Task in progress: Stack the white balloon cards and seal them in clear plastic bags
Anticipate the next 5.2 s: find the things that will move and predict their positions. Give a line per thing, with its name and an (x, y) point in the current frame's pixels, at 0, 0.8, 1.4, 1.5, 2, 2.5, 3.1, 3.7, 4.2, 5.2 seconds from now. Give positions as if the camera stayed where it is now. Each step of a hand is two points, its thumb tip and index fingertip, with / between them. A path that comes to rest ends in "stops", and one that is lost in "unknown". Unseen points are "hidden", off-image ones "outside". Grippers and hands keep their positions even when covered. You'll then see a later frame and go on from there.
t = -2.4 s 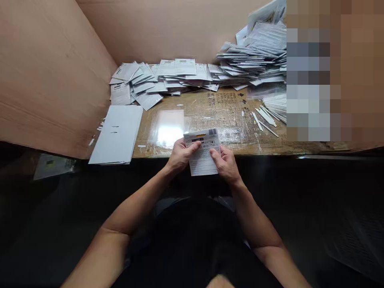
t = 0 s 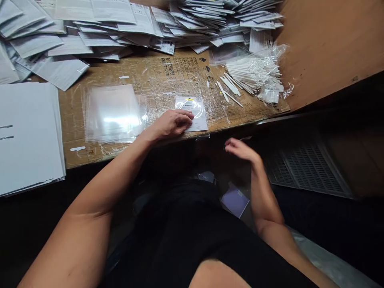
single white balloon card in clear sleeve: (192, 114) (195, 125) outside (119, 7) stops
stack of small clear plastic sleeves: (114, 113) (114, 113) (114, 113) (118, 116) (124, 114) (130, 110) (65, 125) outside outside outside
left hand: (189, 128)/(193, 129) (188, 136)/(194, 135) (115, 121)/(99, 110) (121, 125)/(103, 113) (110, 120)/(106, 115) (121, 120)/(110, 114) (55, 125)/(9, 102) (62, 145)/(15, 94) unknown
right hand: (231, 138)/(232, 145) (204, 130)/(211, 133) (139, 38)/(149, 38) (140, 85)/(150, 76) (135, 133)/(141, 112) (134, 140)/(140, 120) (133, 140)/(136, 120) (127, 143)/(132, 121) (178, 108)/(179, 97) (199, 100)/(194, 101)

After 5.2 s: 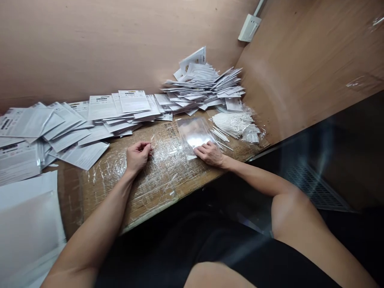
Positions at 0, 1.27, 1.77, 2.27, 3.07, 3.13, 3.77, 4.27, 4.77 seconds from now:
stack of white balloon cards: hidden (131, 114) (156, 145) (153, 140) (141, 134) (141, 133) (139, 135) (138, 137) (116, 134)
white balloon card in clear sleeve: hidden (72, 108) (90, 169) stops
left hand: (150, 145)/(150, 146) (64, 129)/(110, 128) (150, 153)/(149, 144) (157, 155)/(154, 146) (130, 138)/(132, 138) (128, 137)/(130, 137) (123, 138)/(130, 139) (123, 139)/(124, 139) (118, 136)/(119, 134)
right hand: (198, 151)/(194, 150) (142, 118)/(136, 113) (159, 144)/(166, 118) (155, 148)/(158, 133) (157, 132)/(160, 128) (158, 131)/(161, 127) (156, 134)/(158, 129) (155, 137)/(157, 133) (195, 135)/(193, 128)

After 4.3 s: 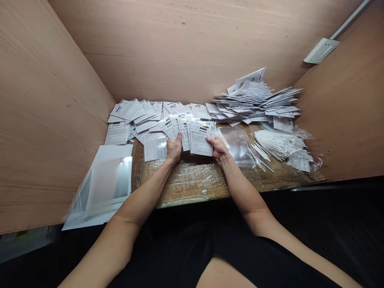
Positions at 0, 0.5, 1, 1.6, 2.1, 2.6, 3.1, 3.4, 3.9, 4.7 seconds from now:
stack of white balloon cards: (192, 134) (177, 128) (186, 135) (201, 145) (216, 156) (205, 149) (195, 141) (200, 137) (197, 139) (190, 136)
small batch of white balloon cards: hidden (243, 142) (248, 149) stops
white balloon card in clear sleeve: (155, 148) (155, 148) (155, 148) (155, 148) (175, 196) hidden hidden hidden hidden hidden
left hand: (183, 133)/(181, 133) (179, 130)/(178, 129) (187, 137)/(184, 134) (192, 149)/(190, 139) (175, 210)/(181, 194) (187, 159)/(185, 152) (192, 139)/(190, 137) (195, 139)/(193, 135) (188, 135)/(192, 135) (195, 146)/(193, 139)
right hand: (205, 138)/(206, 135) (244, 144)/(243, 137) (246, 143)/(253, 137) unknown

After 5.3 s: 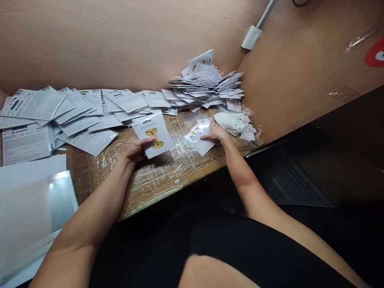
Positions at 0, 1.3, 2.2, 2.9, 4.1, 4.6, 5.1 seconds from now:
stack of white balloon cards: (154, 135) (165, 144) (173, 138) (153, 151) (120, 163) (151, 154) (148, 154)
small batch of white balloon cards: (201, 137) (208, 125) (201, 118) hidden hidden hidden hidden
left hand: (156, 140)/(156, 131) (167, 144)/(159, 136) (170, 133)/(161, 129) (156, 153)/(145, 151) (115, 164)/(113, 162) (159, 173)/(139, 159) (148, 167)/(116, 145)
right hand: (201, 138)/(213, 119) (207, 126)/(210, 119) (199, 117)/(195, 112) unknown

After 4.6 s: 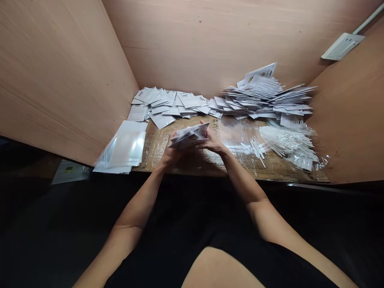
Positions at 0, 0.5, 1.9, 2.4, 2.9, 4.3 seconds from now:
stack of white balloon cards: (189, 136) (187, 135) (198, 141) (202, 144) (207, 146) (235, 189)
left hand: (189, 151)/(181, 137) (184, 142)/(172, 122) (198, 153)/(183, 133) unknown
right hand: (196, 149)/(197, 125) (194, 145)/(193, 122) (193, 151)/(203, 133) (207, 153)/(197, 153) (214, 155)/(215, 147) (242, 187)/(235, 183)

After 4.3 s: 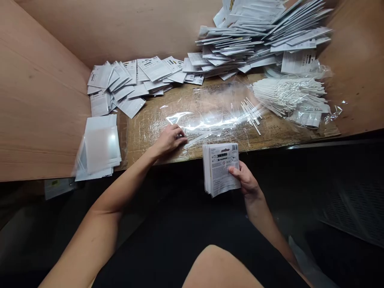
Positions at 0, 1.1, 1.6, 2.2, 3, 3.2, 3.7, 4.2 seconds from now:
stack of white balloon cards: (221, 169) (218, 168) (192, 197) (198, 193) (206, 181) (203, 178) (200, 174) (183, 147)
large clear plastic bag: (201, 124) (183, 160) (188, 166) (196, 159) (182, 152) (184, 147) (180, 131) (126, 74)
left hand: (186, 139)/(185, 138) (179, 173)/(165, 165) (180, 168)/(181, 166) (183, 158)/(188, 165) (186, 169)/(189, 170) (185, 169)/(188, 171) (182, 167)/(182, 163) (159, 156)/(168, 147)
right hand: (228, 167)/(223, 161) (223, 169)/(218, 163) (196, 192)/(192, 191) (203, 194)/(198, 190) (208, 182)/(207, 176) (207, 179)/(211, 173) (202, 178)/(207, 164) (187, 156)/(195, 133)

